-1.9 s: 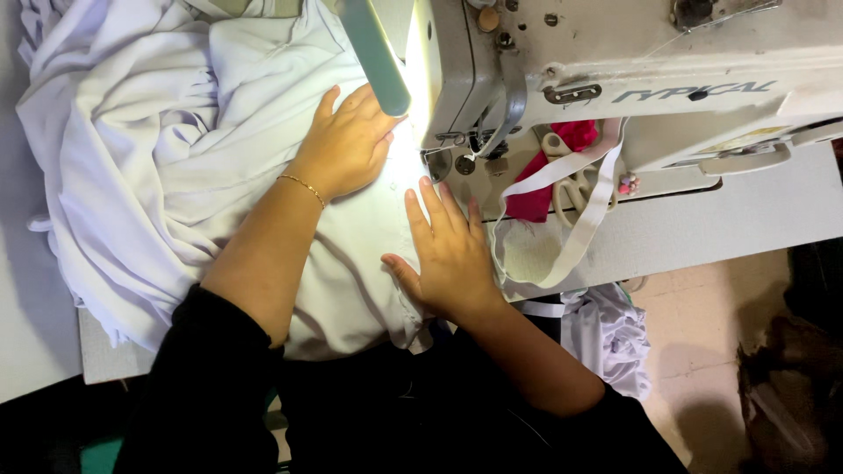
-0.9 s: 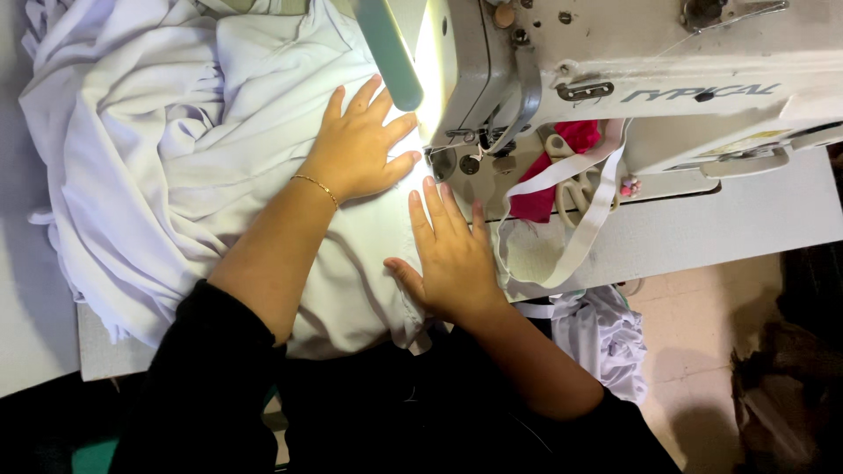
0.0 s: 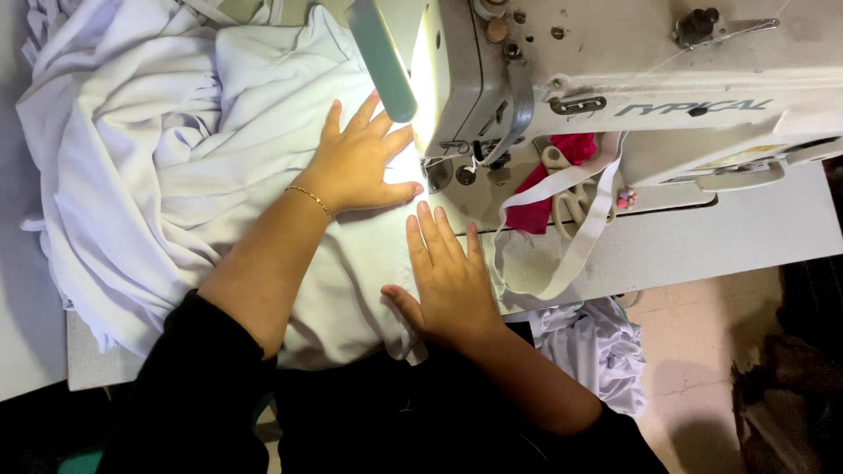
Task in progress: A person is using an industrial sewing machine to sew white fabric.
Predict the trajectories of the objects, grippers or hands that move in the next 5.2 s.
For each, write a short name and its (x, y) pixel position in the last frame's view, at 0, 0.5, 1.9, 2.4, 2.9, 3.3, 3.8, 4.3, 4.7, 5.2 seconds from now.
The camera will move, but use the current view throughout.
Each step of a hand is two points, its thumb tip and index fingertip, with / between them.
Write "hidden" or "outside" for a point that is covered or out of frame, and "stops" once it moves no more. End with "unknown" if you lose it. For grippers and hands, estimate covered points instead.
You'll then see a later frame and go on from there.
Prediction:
white fabric garment: (221, 178) (226, 180) (255, 242) (256, 238) (254, 228) (253, 227) (248, 237) (249, 244) (253, 264) (254, 260)
left hand: (419, 189)/(411, 138) (403, 175)/(380, 154) (432, 380)/(429, 350) (423, 397)/(402, 393) (407, 168)/(392, 169) (397, 143)/(390, 154) (404, 240)/(398, 198) (392, 270)/(384, 251) (413, 344)/(383, 335) (399, 335)/(383, 332)
right hand: (381, 288)/(411, 220) (432, 274)/(439, 269) (449, 325)/(427, 325) (424, 339)/(451, 323) (410, 328)/(436, 335) (428, 367)/(448, 368) (421, 360)/(460, 352) (426, 354)/(430, 360) (429, 326)/(432, 319) (413, 294)/(417, 295)

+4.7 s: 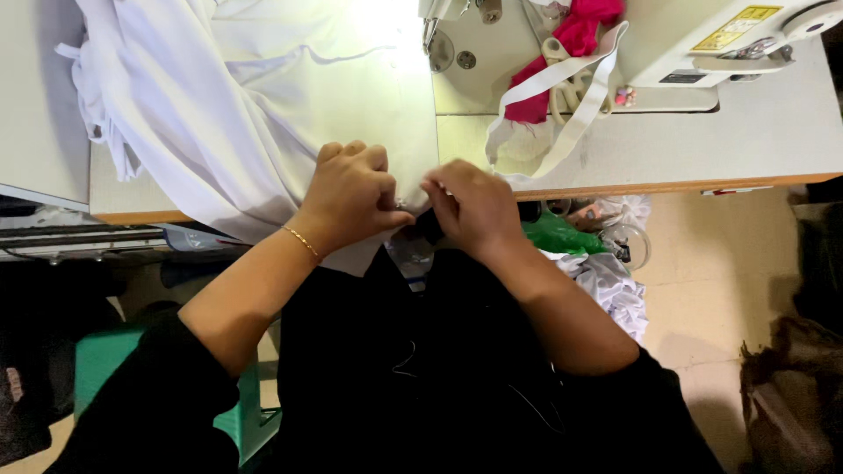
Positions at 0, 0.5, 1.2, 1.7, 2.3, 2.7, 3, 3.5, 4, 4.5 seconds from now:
left hand: (410, 219)/(381, 206) (397, 210)/(382, 203) (388, 215)/(372, 201) (400, 214)/(393, 195) (401, 150)/(407, 138) (332, 111)/(340, 71) (415, 197)/(408, 194) (414, 226)/(402, 211) (425, 285)/(418, 243) (437, 261)/(416, 253)
right hand: (424, 185)/(428, 184) (410, 150)/(414, 151) (408, 147)/(393, 119) (447, 183)/(449, 183) (441, 203)/(455, 178) (422, 214)/(430, 195) (424, 220)/(441, 191) (425, 231)/(438, 207) (429, 244)/(437, 230) (433, 221)/(416, 201)

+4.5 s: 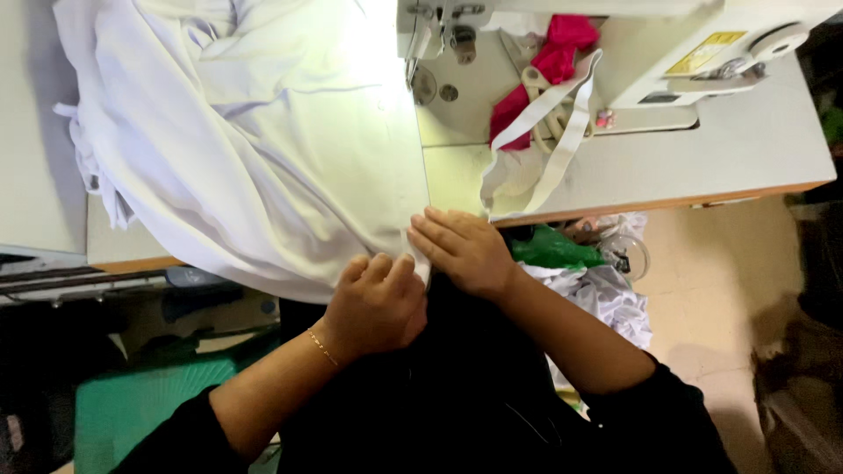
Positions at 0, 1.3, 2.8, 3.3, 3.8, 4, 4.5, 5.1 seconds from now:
white fabric garment: (257, 138) (248, 115) (241, 112) (243, 109) (248, 110) (251, 110) (246, 116) (246, 119)
left hand: (431, 292)/(409, 286) (404, 225)/(415, 176) (402, 164)/(406, 117) (399, 161)/(384, 143) (431, 235)/(409, 213) (437, 252)/(429, 245) (416, 136)/(405, 161) (402, 124)/(398, 136)
right hand: (425, 253)/(407, 234) (416, 261)/(403, 249) (409, 181)/(407, 172) (413, 164)/(409, 152) (440, 173)/(444, 176) (413, 191)/(440, 179) (425, 204)/(430, 181) (419, 216)/(426, 220)

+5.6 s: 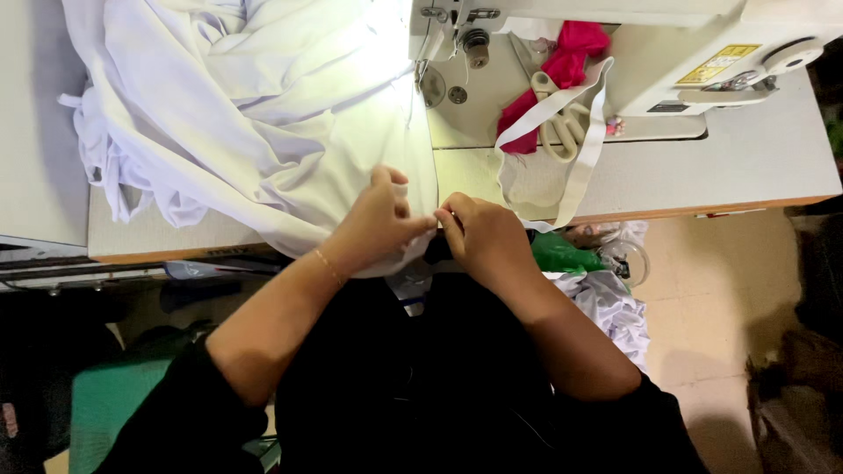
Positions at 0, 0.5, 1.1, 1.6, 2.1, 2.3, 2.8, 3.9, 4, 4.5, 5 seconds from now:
white fabric garment: (250, 112) (258, 108) (261, 108) (258, 113) (267, 115) (265, 117) (263, 117) (257, 120) (256, 120) (257, 124) (258, 115)
left hand: (433, 222)/(402, 192) (422, 224)/(420, 222) (385, 47)/(374, 7) (396, 75)/(393, 37) (424, 218)/(412, 214) (426, 239)/(423, 239) (416, 238)/(414, 228) (394, 207)/(380, 158) (384, 216)/(370, 160) (405, 240)/(409, 191) (418, 266)/(424, 254)
right hand: (438, 212)/(449, 221) (455, 212)/(454, 201) (425, 248)/(427, 234) (420, 277)/(419, 274) (429, 247)/(433, 221) (425, 252)/(447, 218) (448, 238)/(441, 228) (423, 249)/(422, 237) (424, 251)/(430, 231) (416, 258)/(418, 246) (432, 253)/(431, 242)

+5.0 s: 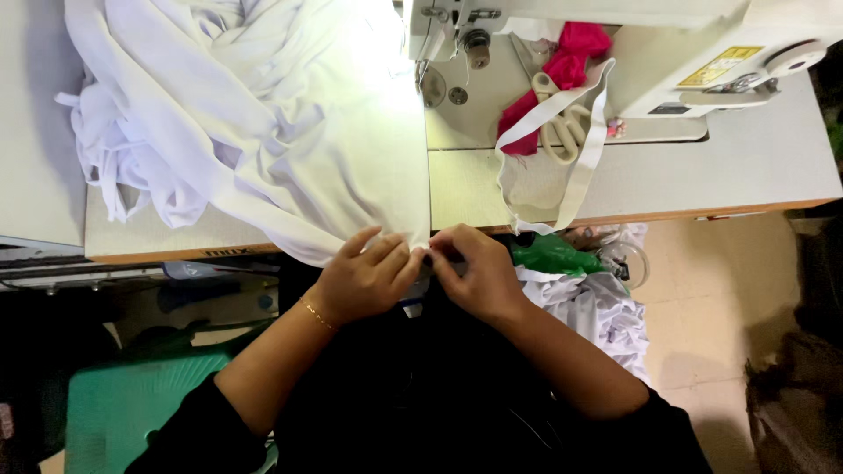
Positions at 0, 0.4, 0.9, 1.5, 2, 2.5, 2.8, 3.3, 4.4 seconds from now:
white fabric garment: (253, 112) (255, 97) (251, 97) (247, 100) (244, 99) (248, 93) (248, 97) (251, 97) (264, 82)
left hand: (415, 265)/(420, 254) (430, 257)/(426, 215) (415, 234)/(422, 189) (410, 202)/(420, 161) (409, 161)/(418, 121) (422, 214)/(386, 192) (416, 222)/(401, 220) (397, 232)/(403, 232) (354, 102)/(350, 95)
right hand: (429, 252)/(428, 241) (430, 249)/(419, 237) (423, 247)/(410, 234) (426, 216)/(417, 208) (421, 178)/(417, 171) (417, 172)/(420, 165) (416, 179)/(426, 168) (421, 208)/(429, 202) (399, 231)/(401, 210)

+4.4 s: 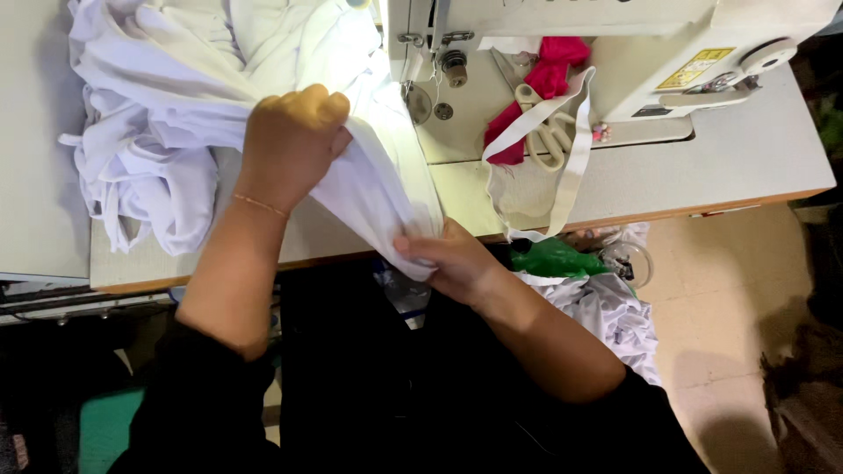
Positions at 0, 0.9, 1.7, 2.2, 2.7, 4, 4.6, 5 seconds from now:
white fabric garment: (250, 112) (236, 126) (258, 145) (248, 137) (247, 141) (244, 143) (238, 142) (238, 148)
left hand: (340, 124)/(335, 117) (377, 147)/(366, 184) (332, 57)/(304, 87) (282, 98)/(289, 99) (424, 204)/(375, 221) (333, 173)/(311, 133) (383, 117)/(380, 94) (381, 222)/(384, 197)
right hand: (389, 247)/(391, 226) (350, 285)/(355, 265) (363, 312)/(351, 291) (380, 319)/(364, 298) (379, 339)/(380, 322) (432, 248)/(432, 228) (417, 251)/(408, 229) (411, 231)/(411, 216)

